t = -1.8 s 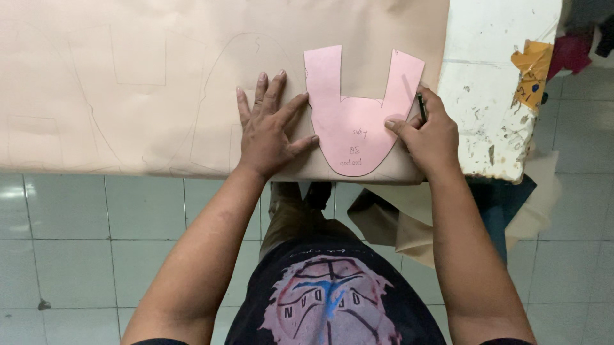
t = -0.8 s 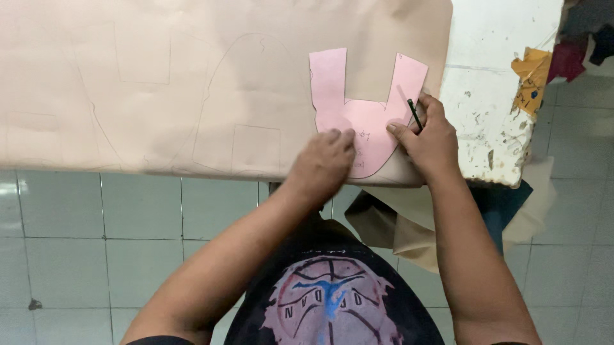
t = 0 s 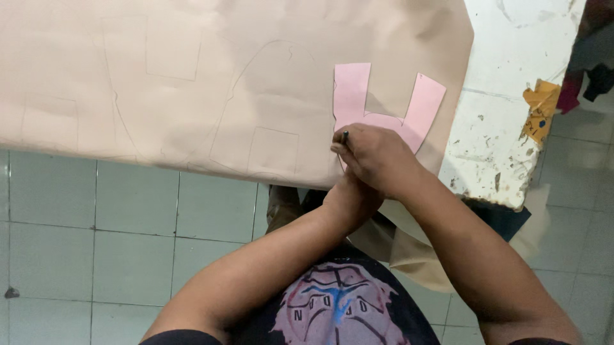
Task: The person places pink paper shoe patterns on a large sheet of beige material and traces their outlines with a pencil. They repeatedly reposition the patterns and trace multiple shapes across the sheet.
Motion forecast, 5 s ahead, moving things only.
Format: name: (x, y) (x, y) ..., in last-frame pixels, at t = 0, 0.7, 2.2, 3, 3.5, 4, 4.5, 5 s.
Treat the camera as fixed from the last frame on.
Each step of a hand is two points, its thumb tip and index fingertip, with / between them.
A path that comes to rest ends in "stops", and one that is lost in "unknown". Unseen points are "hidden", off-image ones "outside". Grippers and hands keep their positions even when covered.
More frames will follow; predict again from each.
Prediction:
pink U-shaped paper shoe pattern: (384, 125) (375, 139) (388, 136) (389, 135) (386, 136) (383, 131) (379, 132) (335, 89)
dark green pencil: (343, 139) (354, 49) (436, 97) (480, 89) (407, 204) (357, 157) (445, 141) (448, 177)
left hand: (374, 189)/(377, 175) (350, 153)/(350, 107) (370, 146)/(389, 127) (364, 147)/(386, 130) (358, 171)/(354, 114) (336, 116)/(347, 117) (329, 120)/(344, 107) (354, 156)/(361, 123)
right hand: (333, 146)/(338, 142) (336, 54)/(343, 54) (424, 94)/(426, 98) (472, 85)/(470, 87) (396, 198)/(399, 195) (344, 156)/(348, 152) (447, 131)/(429, 136) (462, 167)/(426, 169)

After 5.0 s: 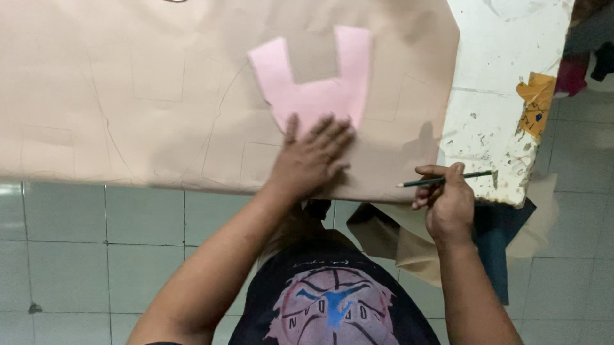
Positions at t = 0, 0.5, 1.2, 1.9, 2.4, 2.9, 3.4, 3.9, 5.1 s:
pink U-shaped paper shoe pattern: (320, 101) (270, 85) (281, 125) (274, 125) (283, 131) (294, 71) (294, 71) (294, 71) (281, 139)
dark green pencil: (445, 178) (400, 197) (469, 122) outside outside outside (329, 65) (347, 80) (453, 16)
large beige sheet of material: (225, 96) (225, 96) (225, 96) (164, 16) (205, 43) (211, 46) (184, 61) (175, 70) (221, 60)
left hand: (349, 163)/(353, 129) (301, 140)/(302, 108) (309, 186)/(309, 158) (263, 127)/(265, 126) (266, 126)/(263, 126) (347, 61)/(339, 42) outside outside (271, 158)/(242, 127)
right hand: (459, 167)/(423, 171) (379, 196)/(378, 191) (447, 133)/(440, 115) outside outside outside (336, 79)/(326, 54) (356, 84)/(347, 71) (442, 21)/(455, 19)

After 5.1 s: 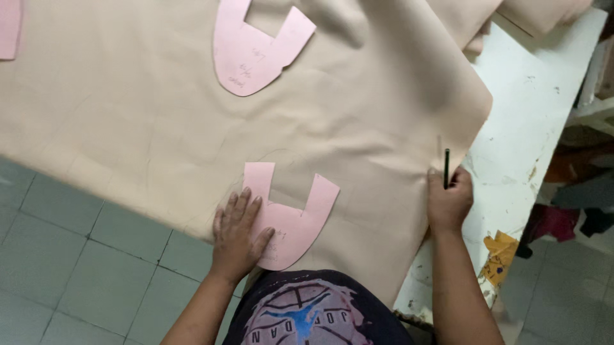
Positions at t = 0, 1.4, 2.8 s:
pink U-shaped paper shoe pattern: (284, 226) (271, 216) (247, 17)
dark green pencil: (446, 170) (340, 209) (305, 83)
large beige sheet of material: (259, 125) (253, 105) (253, 105)
pink paper shoe pattern with red print: (8, 29) (8, 29) outside
left hand: (271, 232)/(257, 200) (128, 205)/(151, 205) (53, 60)/(62, 61)
right hand: (436, 171)/(447, 171) (314, 225)/(348, 211) (277, 91)/(300, 101)

